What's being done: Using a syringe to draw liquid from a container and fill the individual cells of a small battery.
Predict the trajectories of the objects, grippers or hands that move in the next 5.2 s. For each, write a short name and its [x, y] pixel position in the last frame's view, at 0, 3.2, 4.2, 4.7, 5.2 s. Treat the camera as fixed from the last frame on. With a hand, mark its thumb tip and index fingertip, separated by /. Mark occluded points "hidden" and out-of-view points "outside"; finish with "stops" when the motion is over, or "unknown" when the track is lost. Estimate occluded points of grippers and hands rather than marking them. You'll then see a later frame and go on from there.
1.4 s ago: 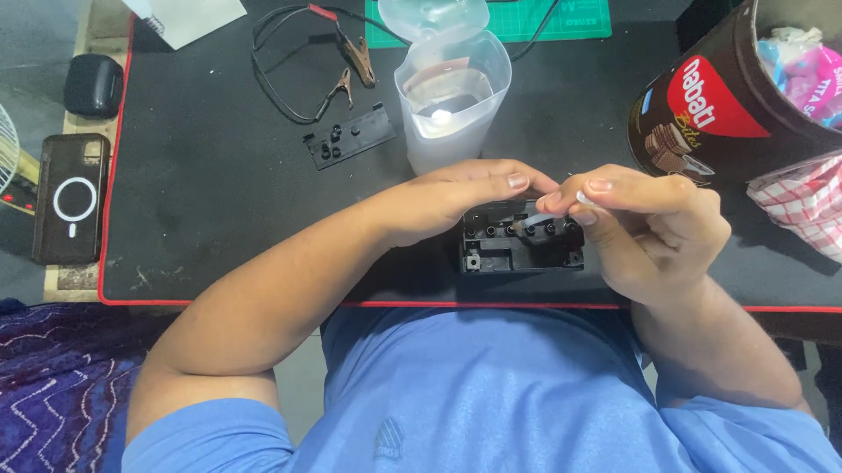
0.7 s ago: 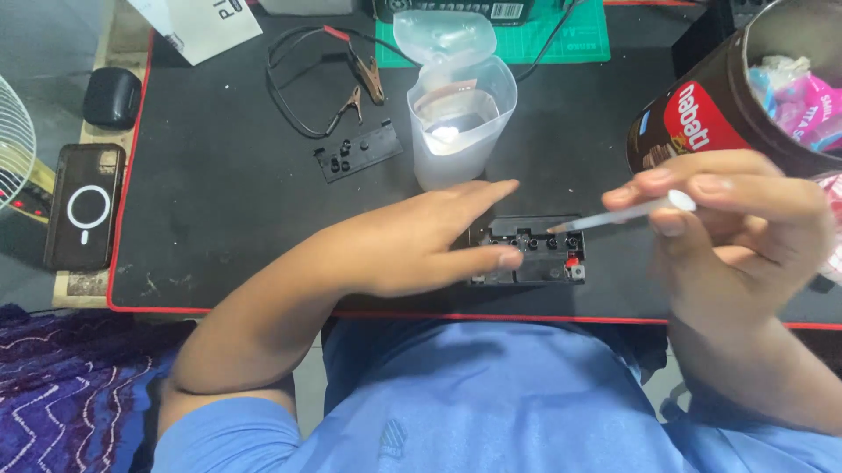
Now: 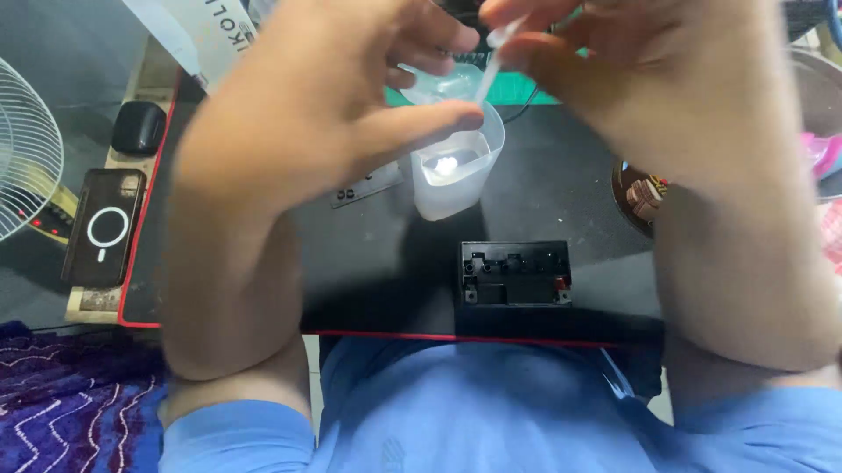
thin clear plastic syringe: [491, 68] [463, 107] [464, 103] [473, 108] [467, 116]
left hand: [475, 127]/[464, 47] [460, 95]/[459, 89] [464, 102]/[448, 82] [479, 118]/[465, 89] [467, 119]/[462, 81]

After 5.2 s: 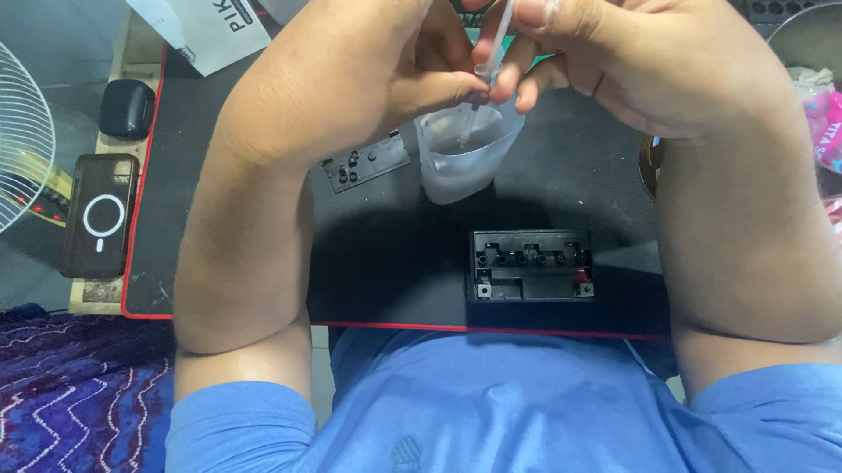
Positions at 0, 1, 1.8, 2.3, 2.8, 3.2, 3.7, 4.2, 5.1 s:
thin clear plastic syringe: [480, 89] [486, 81] [712, 198] [595, 237] [586, 244] [579, 246] [582, 249] [581, 250] [572, 257]
left hand: [481, 92]/[475, 47] [471, 93]/[465, 80] unknown
right hand: [521, 13]/[485, 25] outside/[485, 35] [746, 8]/[663, 47] [702, 198]/[602, 159] [682, 214]/[591, 172] [674, 225]/[592, 183] [676, 239]/[597, 195] [653, 246]/[603, 195] [616, 262]/[602, 199]

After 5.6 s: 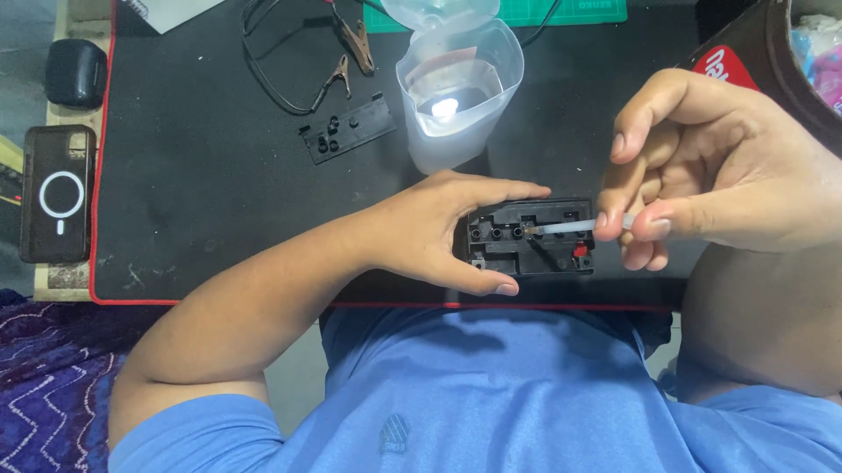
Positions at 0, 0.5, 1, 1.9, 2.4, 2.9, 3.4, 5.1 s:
thin clear plastic syringe: [583, 226] [566, 219] [556, 213] [630, 190] outside outside outside [479, 4]
left hand: [510, 290]/[552, 194] [511, 292]/[547, 187] [513, 291]/[547, 187] [499, 304]/[527, 167] [502, 51]/[431, 12] outside outside outside
right hand: [640, 229]/[629, 158] [604, 213]/[605, 159] [581, 201]/[598, 157] [706, 183]/[715, 147] outside outside outside unknown

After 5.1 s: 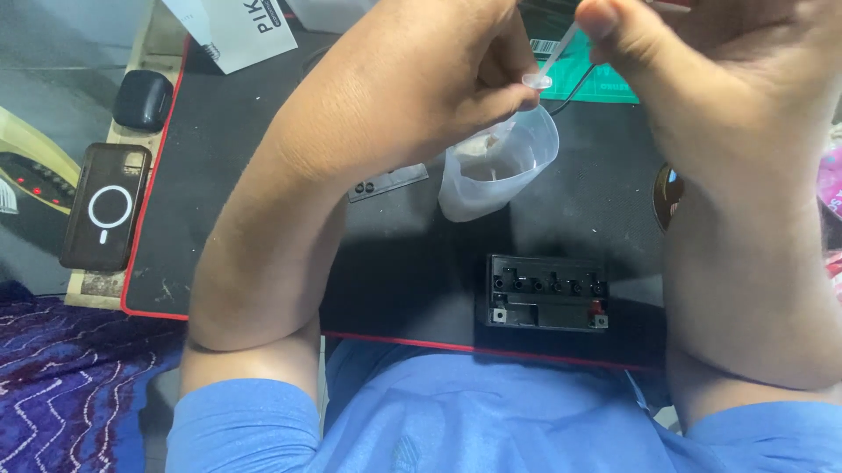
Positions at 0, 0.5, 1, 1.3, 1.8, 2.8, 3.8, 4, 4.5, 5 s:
thin clear plastic syringe: [524, 100] [525, 102] [520, 93] [519, 89] [521, 95] [518, 95] [645, 238] [616, 257] [585, 275] [591, 277]
left hand: [530, 91]/[520, 90] [526, 99]/[524, 89] [522, 89]/[515, 70] [516, 93]/[509, 69] [519, 84]/[507, 72] [504, 80]/[489, 79] unknown

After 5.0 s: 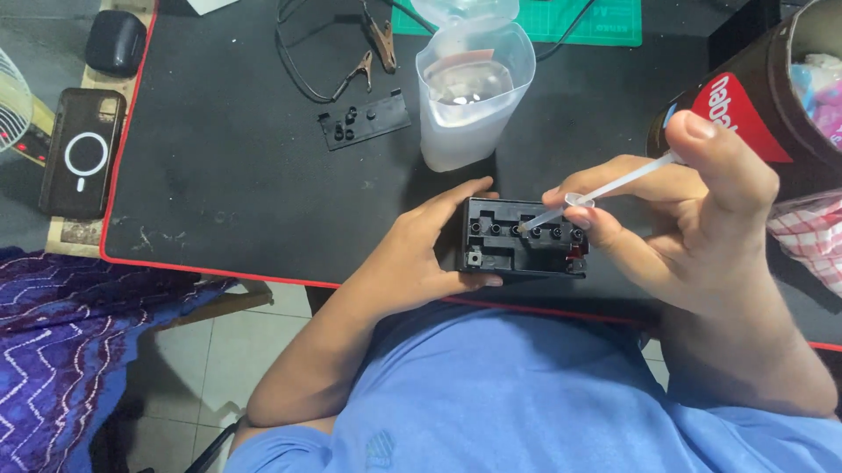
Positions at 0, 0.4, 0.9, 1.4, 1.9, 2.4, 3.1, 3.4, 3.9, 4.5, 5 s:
thin clear plastic syringe: [563, 209] [562, 211] [555, 209] [556, 205] [554, 210] [553, 211] [544, 214] [544, 211] [549, 209] [633, 154] [517, 14]
left hand: [498, 283]/[489, 179] [498, 282]/[489, 183] [497, 283]/[490, 189] [497, 283]/[489, 185] [495, 281]/[488, 185] [495, 282]/[489, 187] [175, 209]/[239, 72] [145, 65]/outside [222, 18]/outside [406, 81]/[413, 71] [511, 30]/outside
right hand: [578, 214]/[688, 142] [578, 203]/[679, 153] [578, 206]/[627, 142] [573, 203]/[622, 149] [571, 202]/[600, 152] [563, 199]/[577, 172] [553, 199]/[563, 178] [552, 206]/[556, 182] [559, 198]/[567, 177] [668, 154]/[722, 125] [537, 17]/outside

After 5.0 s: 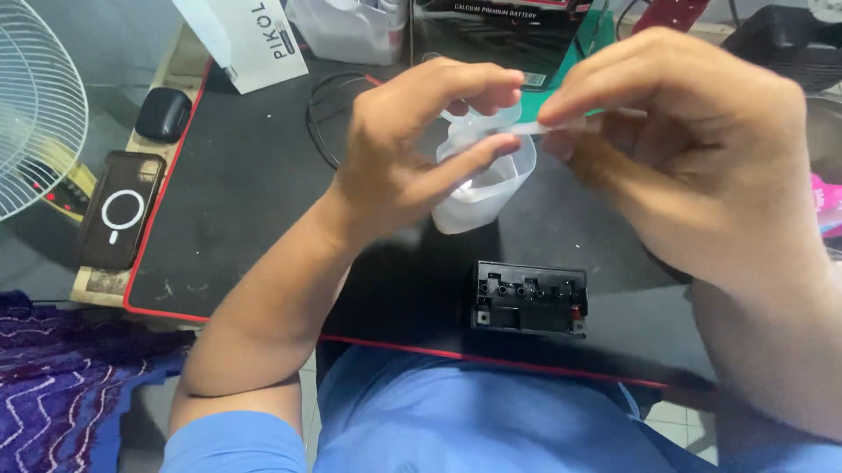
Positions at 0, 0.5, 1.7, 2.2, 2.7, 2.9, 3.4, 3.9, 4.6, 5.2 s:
thin clear plastic syringe: [526, 129] [486, 120] [488, 112] [486, 112] [490, 113] [495, 108] [495, 111] [496, 110] [647, 201] [577, 260]
left hand: [521, 138]/[517, 76] [500, 124]/[495, 75] [491, 126]/[473, 49] [428, 88]/[428, 67] [426, 86]/[420, 112] [425, 85]/[417, 117] [427, 88]/[416, 123] [430, 95]/[421, 128] [433, 121]/[415, 156] [424, 129]/[410, 159]
right hand: [542, 131]/[550, 114] [495, 101]/[486, 85] [487, 109]/[517, 39] [490, 104]/[520, 63] [497, 103]/[517, 66] [498, 99]/[521, 63] [497, 101]/[516, 66] [497, 103]/[512, 71] [669, 192]/[709, 124] [583, 264]/[666, 204]

